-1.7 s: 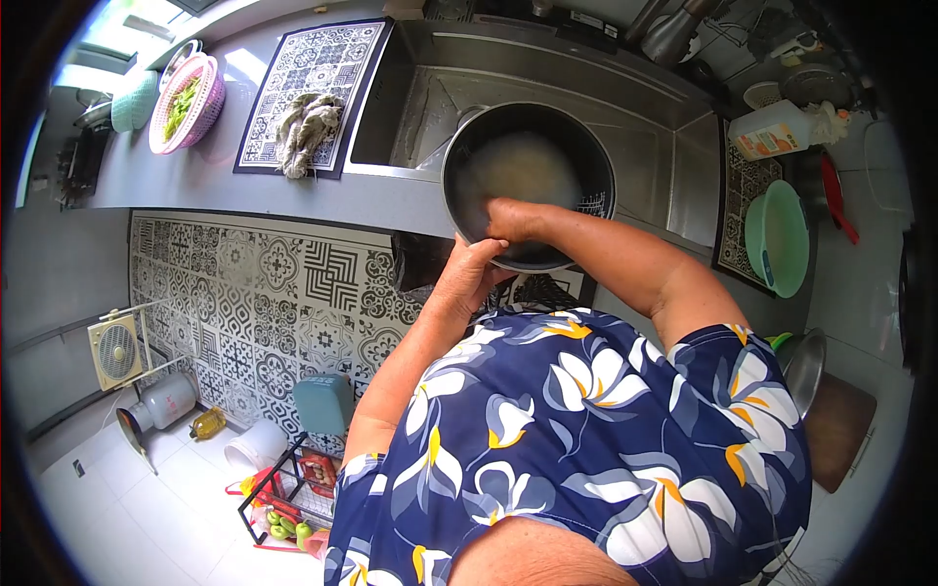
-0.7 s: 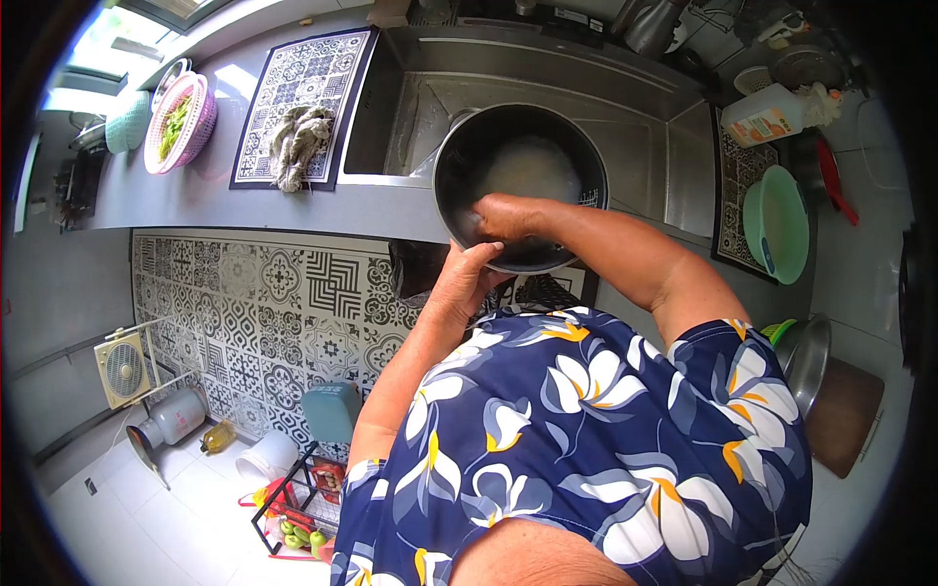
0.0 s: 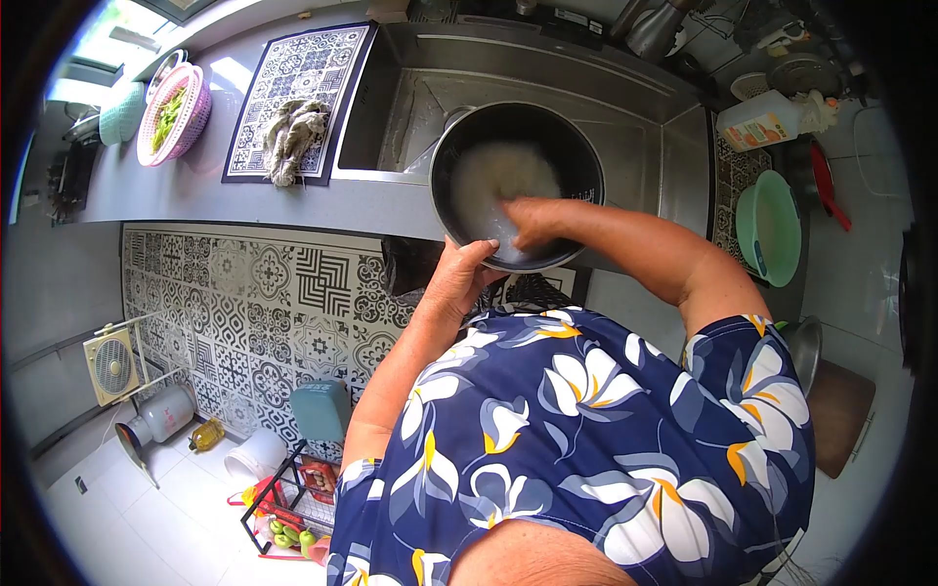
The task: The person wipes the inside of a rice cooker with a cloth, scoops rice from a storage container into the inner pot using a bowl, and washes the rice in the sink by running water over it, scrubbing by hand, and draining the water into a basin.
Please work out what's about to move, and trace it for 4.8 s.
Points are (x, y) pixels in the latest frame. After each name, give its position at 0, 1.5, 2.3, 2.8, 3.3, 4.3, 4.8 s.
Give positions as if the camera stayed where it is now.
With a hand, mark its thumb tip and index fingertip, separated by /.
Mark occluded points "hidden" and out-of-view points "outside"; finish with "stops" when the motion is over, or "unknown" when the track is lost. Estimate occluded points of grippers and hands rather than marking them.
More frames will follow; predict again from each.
left hand: (495, 239)/(497, 220) (497, 241)/(495, 217) (494, 244)/(494, 226) (496, 243)/(498, 219) (468, 218)/(493, 220) (487, 231)/(491, 218) (490, 244)/(497, 227)
right hand: (520, 248)/(499, 202) (522, 164)/(523, 155) (527, 205)/(524, 200) (587, 191)/(586, 175) (468, 222)/(456, 200) (485, 129)/(481, 138) (516, 248)/(510, 244)

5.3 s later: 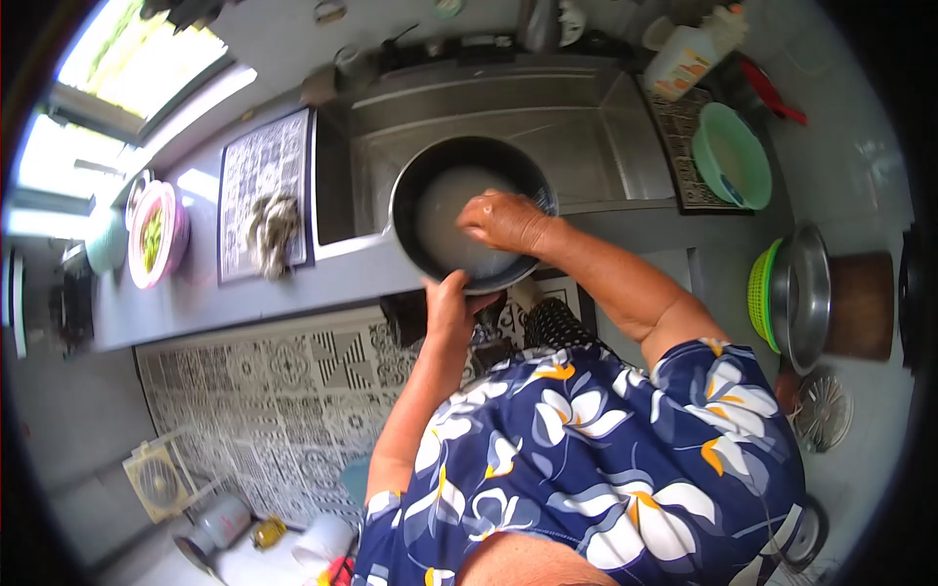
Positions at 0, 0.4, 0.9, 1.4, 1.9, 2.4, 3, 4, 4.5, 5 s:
black rice cooker inner pot: (473, 214) (479, 207) (591, 161) (710, 120) (744, 122) stops
left hand: (468, 272)/(468, 250) (466, 269)/(470, 251) (555, 233)/(560, 220) (706, 120)/(686, 80) (755, 109)/(741, 74) (767, 107)/(758, 75) (771, 106)/(761, 73) (774, 108)/(766, 73) (778, 113)/(769, 75) (780, 117)/(775, 80)
right hand: (480, 227)/(471, 213) (537, 190)/(554, 159) (640, 182)/(627, 151) (728, 168)/(717, 147) (747, 171)/(739, 155) (751, 169)/(738, 154) (743, 166)/(732, 154) (734, 164)/(721, 153) stops

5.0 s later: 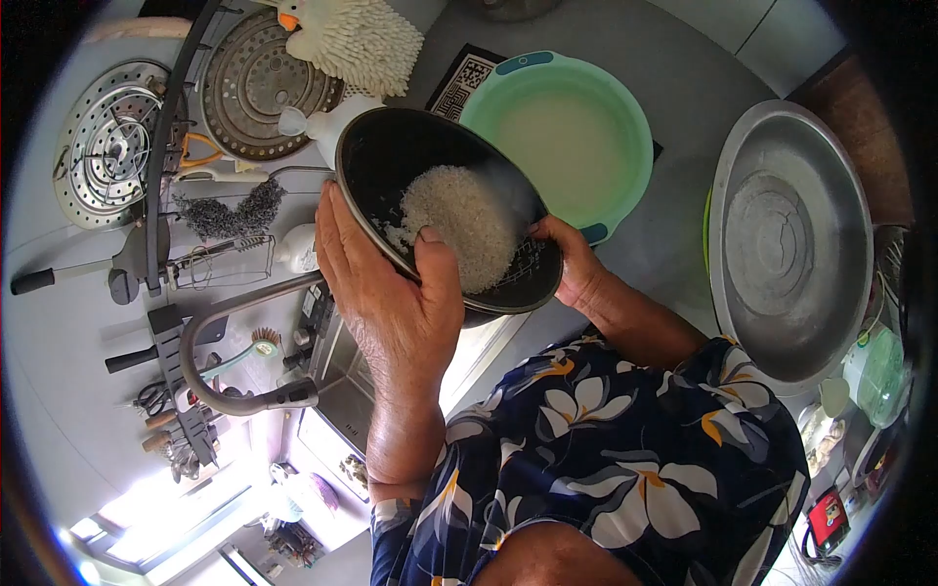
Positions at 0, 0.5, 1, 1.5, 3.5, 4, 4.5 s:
black rice cooker inner pot: (448, 214) (452, 212) (456, 208) (459, 205) stops
left hand: (426, 235)/(341, 185) (438, 229)/(345, 178) (451, 226)/(351, 178) unknown

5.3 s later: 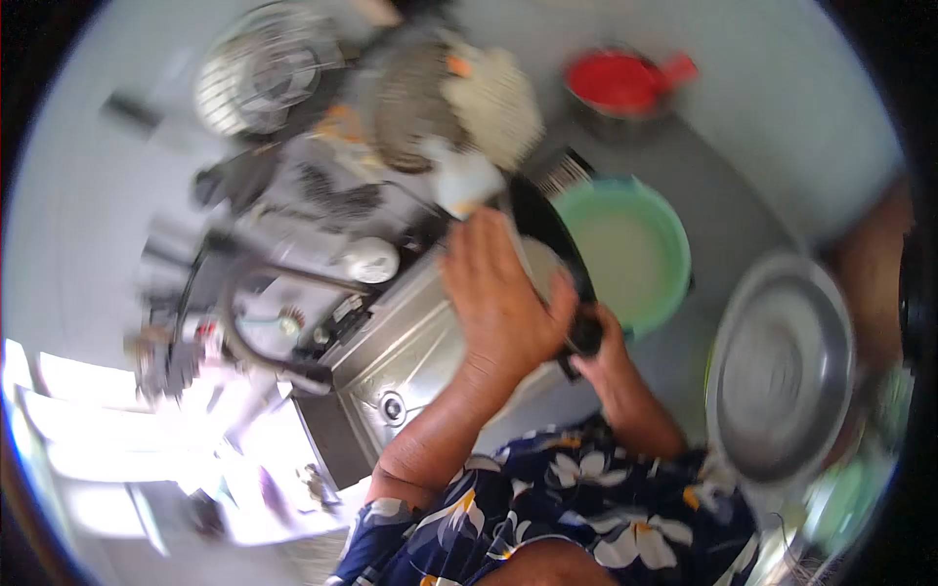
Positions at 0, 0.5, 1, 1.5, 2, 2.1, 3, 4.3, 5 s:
black rice cooker inner pot: (536, 271) (446, 364) (376, 461) (367, 445) (382, 428) (380, 427) (375, 427) (368, 428) (355, 420)
left hand: (551, 275)/(493, 213) (415, 416)/(376, 380) (373, 509)/(379, 486) (367, 490)/(377, 480) (377, 475)/(384, 465) (375, 473)/(384, 465) (372, 469)/(382, 458) (354, 467)/(367, 458) (347, 461)/(356, 449)
right hand: (590, 303)/(568, 292) (523, 372)/(515, 334) (415, 448)/(406, 419) (377, 348)/(382, 352) (364, 332)/(368, 335) (367, 331)/(369, 335) (399, 363)/(398, 368) (399, 383)/(393, 390) (383, 375)/(376, 383)

